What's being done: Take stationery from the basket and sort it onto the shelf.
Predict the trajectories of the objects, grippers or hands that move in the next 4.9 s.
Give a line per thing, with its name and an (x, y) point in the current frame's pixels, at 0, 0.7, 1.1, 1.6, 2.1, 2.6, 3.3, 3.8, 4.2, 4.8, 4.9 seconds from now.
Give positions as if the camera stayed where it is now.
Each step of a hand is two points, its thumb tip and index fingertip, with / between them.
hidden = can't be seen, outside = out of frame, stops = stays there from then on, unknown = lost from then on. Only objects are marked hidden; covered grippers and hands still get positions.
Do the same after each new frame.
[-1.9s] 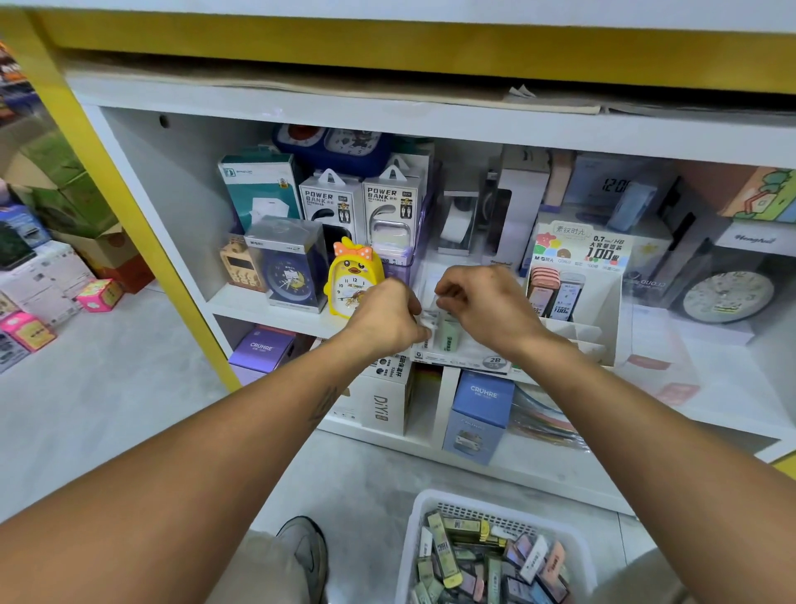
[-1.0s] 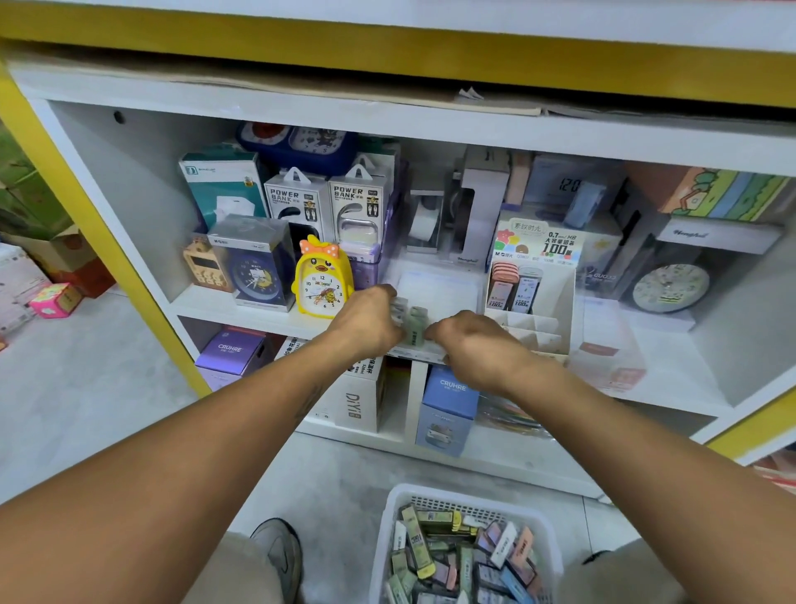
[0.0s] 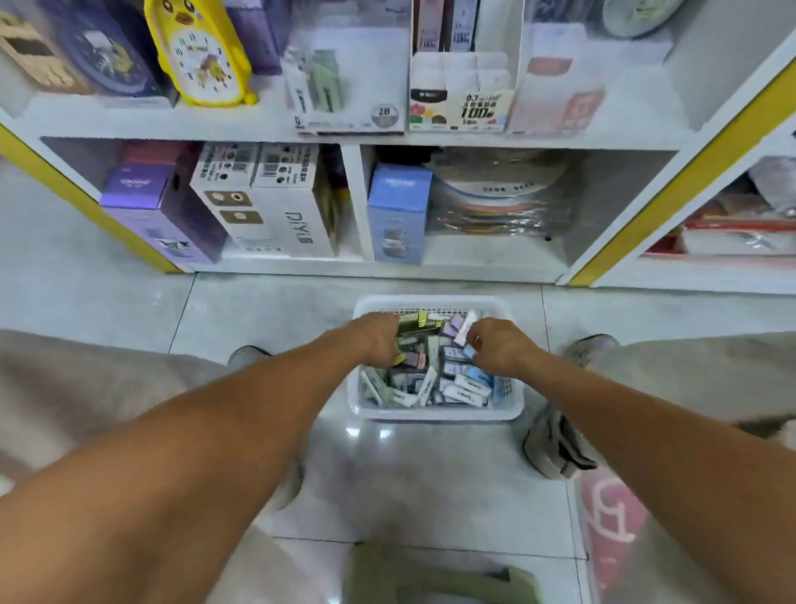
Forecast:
bunch of assorted pencil lead cases: hidden hidden hidden (480, 347) (473, 346) (462, 290) (396, 45) (411, 11) (420, 4) outside outside
olive lead case with yellow cap: hidden hidden hidden hidden hidden (465, 317) (500, 38) outside outside outside outside
left hand: (391, 362)/(392, 350) (449, 364)/(463, 331) (456, 360)/(471, 325) (449, 365)/(469, 338) (456, 372)/(463, 337) (463, 325)/(475, 301) (426, 56)/(416, 30) (432, 1)/(441, 14) (442, 1)/(446, 10) (449, 4)/(445, 2) (454, 2)/outside
right hand: (479, 358)/(474, 348) (495, 371)/(485, 351) (505, 369)/(516, 335) (501, 363)/(518, 333) (501, 360)/(515, 333) (485, 321)/(474, 313) (525, 13)/(531, 6) outside outside outside outside

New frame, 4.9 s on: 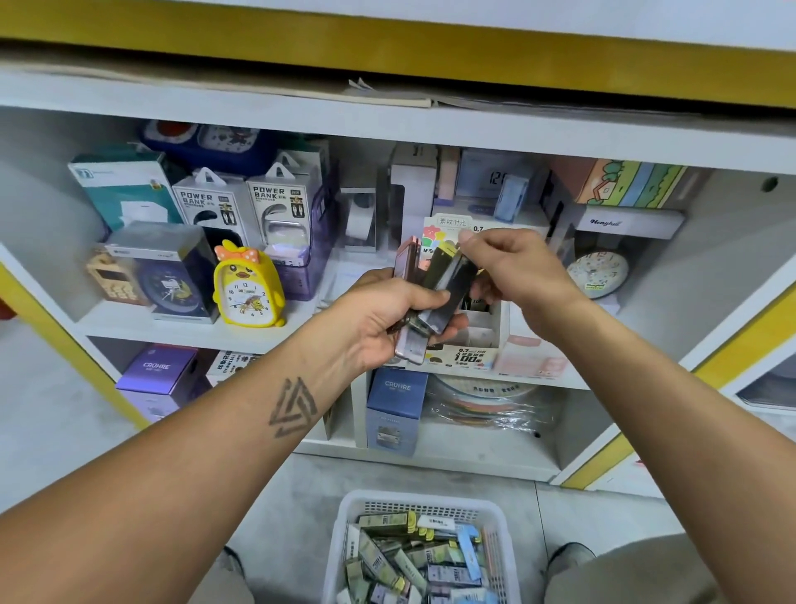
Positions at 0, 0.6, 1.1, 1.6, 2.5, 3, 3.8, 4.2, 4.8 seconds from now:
bunch of assorted pencil lead cases: (425, 296) (365, 294) (383, 292) (411, 299) (405, 306) (414, 298) (358, 271) (369, 269) (385, 263)
lavender lead case with pale cap: (451, 289) (467, 276) (460, 288) stops
olive lead case with yellow cap: (435, 270) (387, 284) (404, 284) (435, 292) (491, 281) (480, 292) stops
lead case with pink cap: hidden hidden hidden hidden (410, 319) (420, 323) (443, 286) (444, 296) (434, 295)
small white lead case: hidden hidden hidden hidden hidden hidden hidden (379, 310) (411, 296)
left hand: (450, 307)/(446, 297) (388, 285)/(390, 288) (407, 287)/(406, 288) (441, 292)/(439, 295) (430, 303)/(433, 300) (440, 314)/(444, 299) (383, 296)/(378, 281) (394, 296)/(398, 291) (409, 310)/(409, 284)
right hand: (461, 241)/(459, 258) (487, 258)/(485, 256) (471, 264)/(466, 262) (463, 264)/(461, 253) (502, 254)/(501, 247) (480, 258)/(473, 260) (464, 258)/(473, 262) (447, 274)/(459, 274) (448, 262)/(435, 262)

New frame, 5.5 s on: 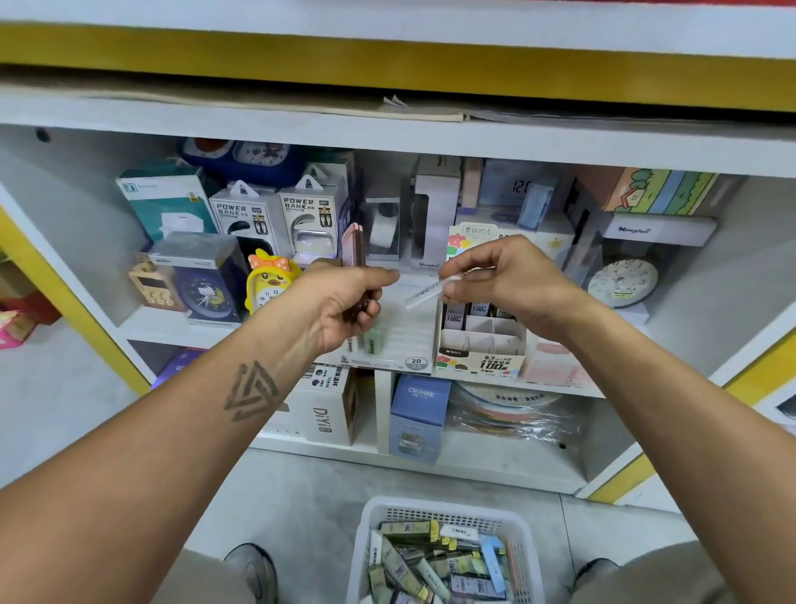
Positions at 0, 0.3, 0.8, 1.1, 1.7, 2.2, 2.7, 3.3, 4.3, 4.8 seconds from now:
bunch of assorted pencil lead cases: (354, 264) (336, 275) (301, 275) (294, 280) (360, 294) hidden hidden hidden hidden hidden
small white lead case: (427, 294) (409, 312) (362, 293) (351, 312) hidden hidden hidden hidden (352, 329) hidden
lead case with pink cap: hidden hidden hidden hidden (360, 282) (475, 272) (456, 301) hidden hidden hidden
lead case with pink cap: hidden hidden hidden hidden (380, 303) (392, 271) (417, 283) (473, 281) (455, 304) (455, 304)
left hand: (397, 277)/(380, 279) (360, 263)/(352, 271) (325, 272)/(321, 277) (319, 277)/(314, 280) (387, 292)/(385, 282) (411, 268)/(408, 269) (415, 281)/(418, 274) (435, 322)/(428, 305) (433, 453)/(434, 448) outside/(405, 572)
right hand: (446, 291)/(444, 281) (423, 295)/(419, 291) (381, 286)/(378, 275) (364, 299)/(363, 292) (390, 255)/(377, 259) (492, 245)/(491, 248) (478, 279)/(466, 284) (489, 248)/(493, 244) (483, 435)/(464, 436) outside/(492, 593)

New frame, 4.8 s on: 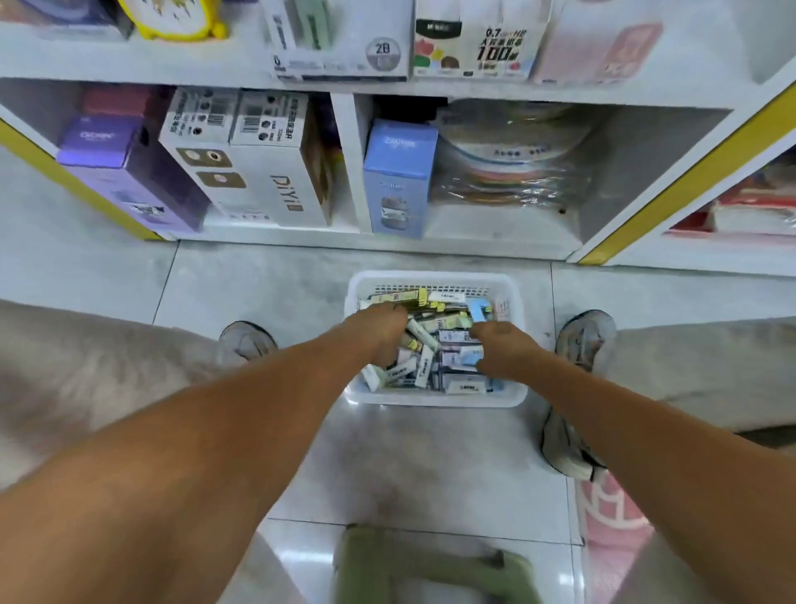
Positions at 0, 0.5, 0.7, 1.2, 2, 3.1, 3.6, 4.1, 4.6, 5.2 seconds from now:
bunch of olive yellow-capped lead cases: (400, 298) (400, 298) (400, 298) (432, 298) (445, 304) (450, 271) (342, 263) (215, 283) (214, 271) (213, 289)
small white lead case: hidden hidden hidden hidden hidden (323, 372) (323, 372) (323, 372) (323, 372) (359, 332)
slim pale mechanical pencil: hidden hidden hidden hidden hidden (470, 283) (394, 270) (284, 292) (286, 279) (282, 300)
slim pale mechanical pencil: hidden hidden hidden hidden hidden hidden (391, 262) (280, 284) (282, 271) (280, 289)
slim white mechanical pencil: hidden hidden hidden hidden hidden (411, 318) (346, 309) (266, 340) (264, 327) (265, 341)
left hand: (389, 353)/(395, 327) (395, 326)/(401, 295) (399, 322)/(406, 293) (420, 339)/(416, 308) (422, 344)/(431, 324) (431, 310)/(437, 292) (353, 303)/(352, 288) (269, 327)/(266, 317) (271, 315)/(268, 305) (271, 331)/(266, 321)
right hand: (483, 358)/(478, 339) (482, 356)/(474, 328) (479, 354)/(474, 321) (467, 357)/(465, 321) (467, 356)/(470, 318) (483, 332)/(479, 305) (401, 323)/(391, 323) (305, 363)/(312, 342) (320, 343)/(317, 336) (313, 369)/(309, 349)

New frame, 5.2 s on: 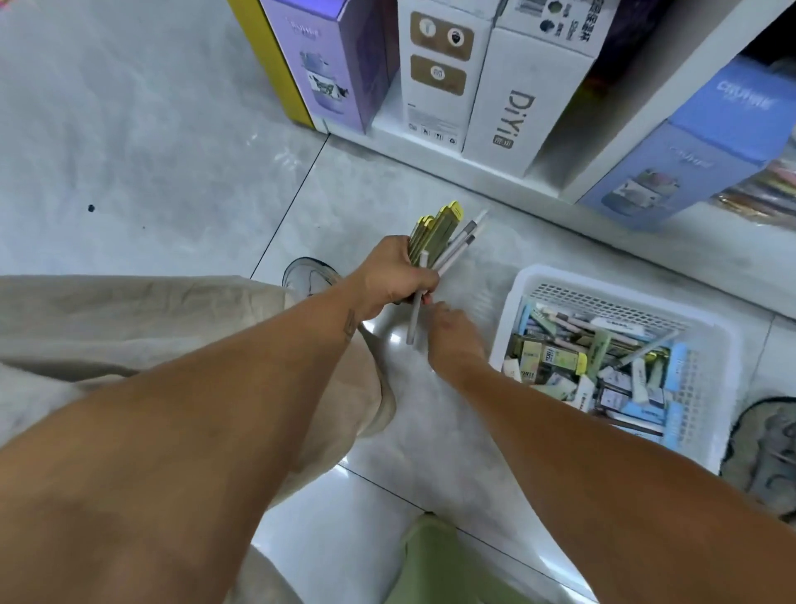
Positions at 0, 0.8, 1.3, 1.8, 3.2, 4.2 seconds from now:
bunch of olive yellow-capped lead cases: (432, 238) outside hidden hidden hidden hidden
small white lead case: (545, 336) outside hidden hidden hidden hidden
slim pale mechanical pencil: (455, 243) outside hidden hidden hidden hidden
slim white mechanical pencil: (417, 299) outside hidden hidden hidden hidden
left hand: (428, 289)/(424, 276) outside unknown
right hand: (440, 339)/(439, 314) outside unknown

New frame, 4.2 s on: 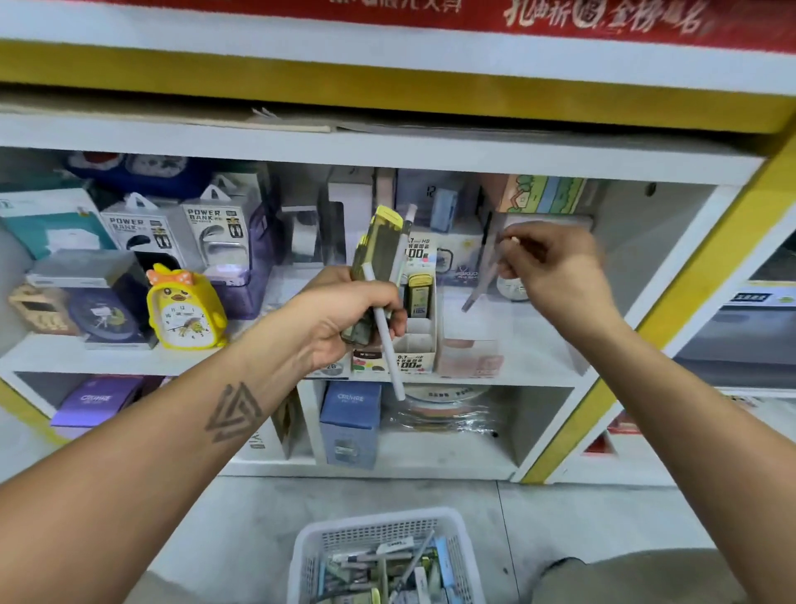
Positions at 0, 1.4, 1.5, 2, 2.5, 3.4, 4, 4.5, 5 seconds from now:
bunch of olive yellow-capped lead cases: (376, 268) (380, 269) (381, 269) (399, 292) (392, 290) (402, 278) (402, 276) (395, 270) (388, 270)
slim pale mechanical pencil: (484, 280) (445, 272) (441, 279) stops
slim pale mechanical pencil: (402, 247) (404, 251) (405, 252) (425, 286) (444, 282) (466, 280) (459, 287) (455, 285) (450, 283)
slim white mechanical pencil: (384, 331) (389, 331) (388, 333) (402, 358) (397, 356) (411, 337) (409, 338) (400, 342) (474, 288)
left hand: (398, 316)/(401, 313) (400, 316)/(403, 313) (401, 318)/(403, 315) (418, 341)/(419, 337) (418, 332)/(418, 332) (421, 321)/(422, 321) (421, 321)/(421, 320) (440, 311)/(427, 304) (425, 291)/(415, 293)
right hand: (508, 246)/(498, 239) (454, 283)/(447, 256) (441, 301)/(446, 297) (455, 298)/(448, 286) (476, 249)/(470, 245) (486, 251)/(488, 248) (478, 259)/(476, 260) (411, 257)/(429, 280) (504, 235)/(495, 239)

